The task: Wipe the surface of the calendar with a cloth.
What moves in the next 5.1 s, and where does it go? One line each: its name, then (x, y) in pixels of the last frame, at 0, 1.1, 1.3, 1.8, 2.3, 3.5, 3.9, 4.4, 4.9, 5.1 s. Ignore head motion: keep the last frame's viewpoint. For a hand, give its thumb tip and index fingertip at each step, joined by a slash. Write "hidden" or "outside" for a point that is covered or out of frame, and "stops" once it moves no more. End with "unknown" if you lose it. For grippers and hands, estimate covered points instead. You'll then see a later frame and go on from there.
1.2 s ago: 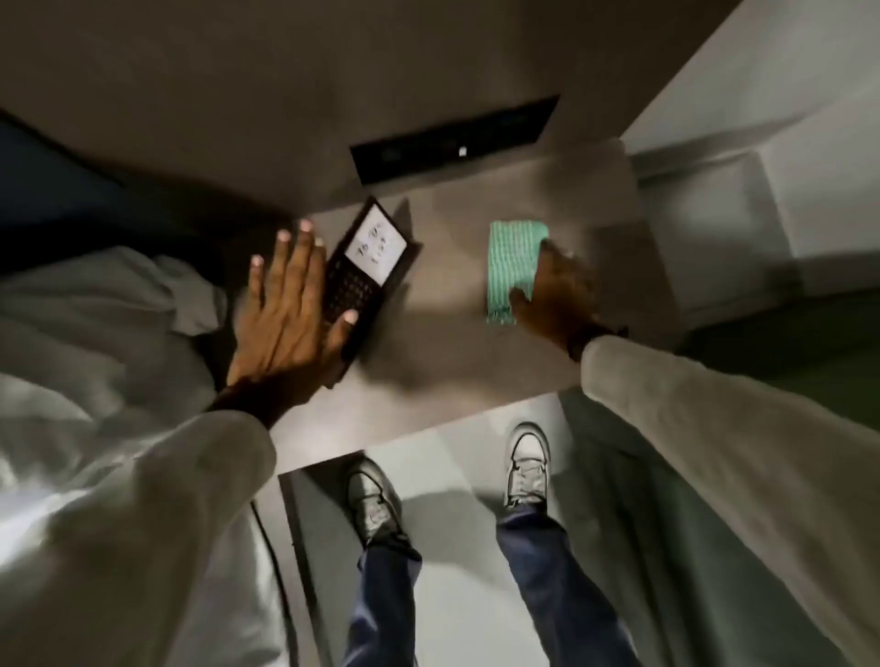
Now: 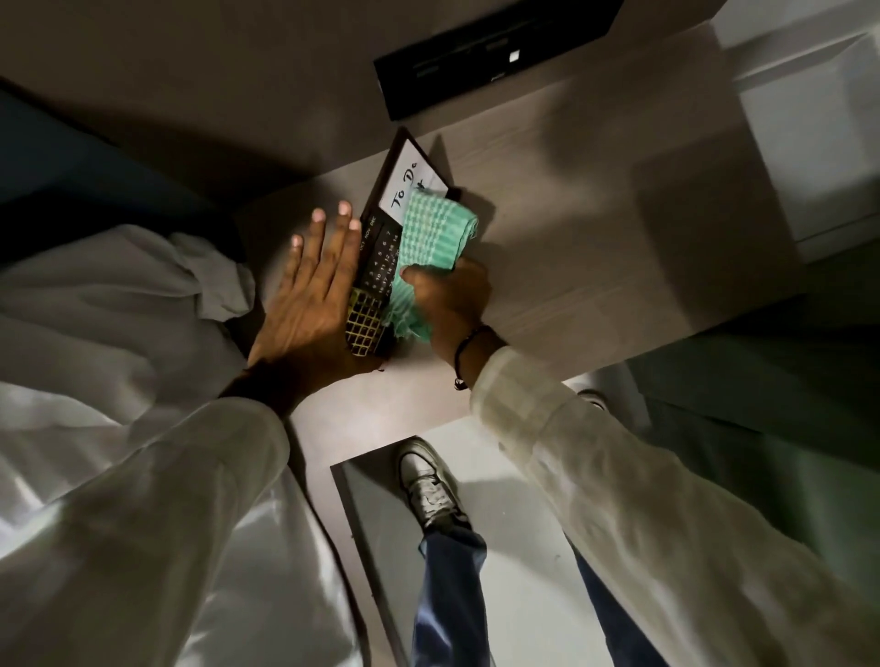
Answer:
green checkered cloth: (429, 253) (421, 265) (399, 240) (415, 261) (411, 232) (411, 222) (420, 240) (491, 242) (578, 233) (572, 218)
left hand: (397, 354)/(345, 221) (400, 357)/(339, 227) (404, 350)/(334, 226) (402, 356)/(337, 225) (407, 352)/(339, 226) (406, 336)/(342, 220) (408, 325)/(343, 219) (399, 350)/(347, 213) (405, 318)/(349, 208) (400, 296)/(342, 203)
right hand: (403, 274)/(413, 269) (401, 281)/(415, 275) (382, 261)/(395, 253) (395, 276)/(409, 270) (395, 250)/(408, 244) (392, 236)/(403, 232) (406, 250)/(413, 243) (480, 267)/(468, 244) (606, 230)/(626, 240) (574, 180)/(583, 191)

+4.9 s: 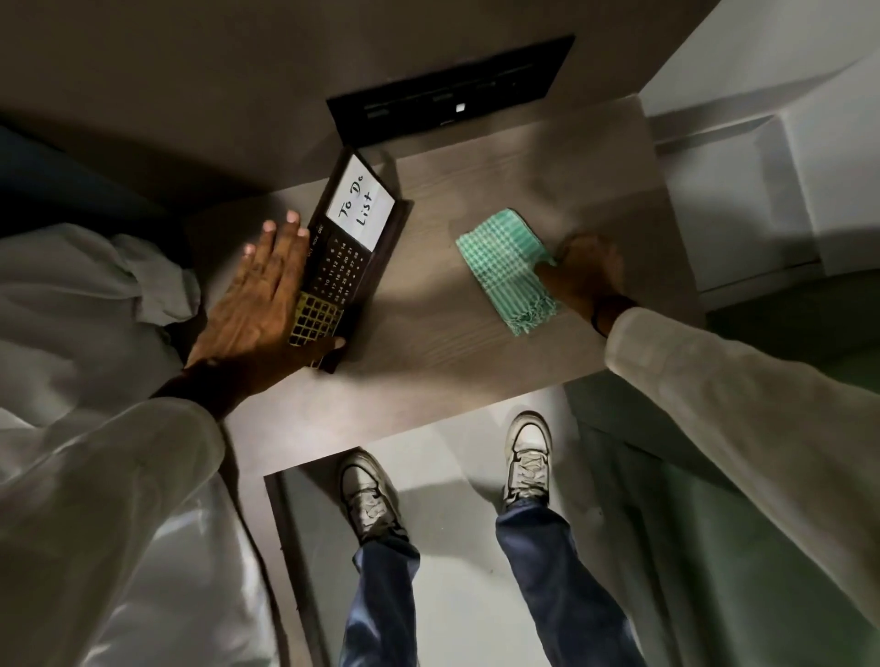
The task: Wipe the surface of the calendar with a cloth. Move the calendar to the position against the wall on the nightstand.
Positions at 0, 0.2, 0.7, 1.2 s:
dark desk calendar with To Do List panel: (342, 261) (342, 261) (328, 268) (314, 261)
left hand: (343, 337)/(295, 229) (338, 316)/(288, 225) (234, 329)/(273, 344) (163, 246)/(232, 249)
right hand: (537, 268)/(555, 278) (506, 222)/(516, 232) (353, 161)/(358, 198) (409, 186)/(402, 225)

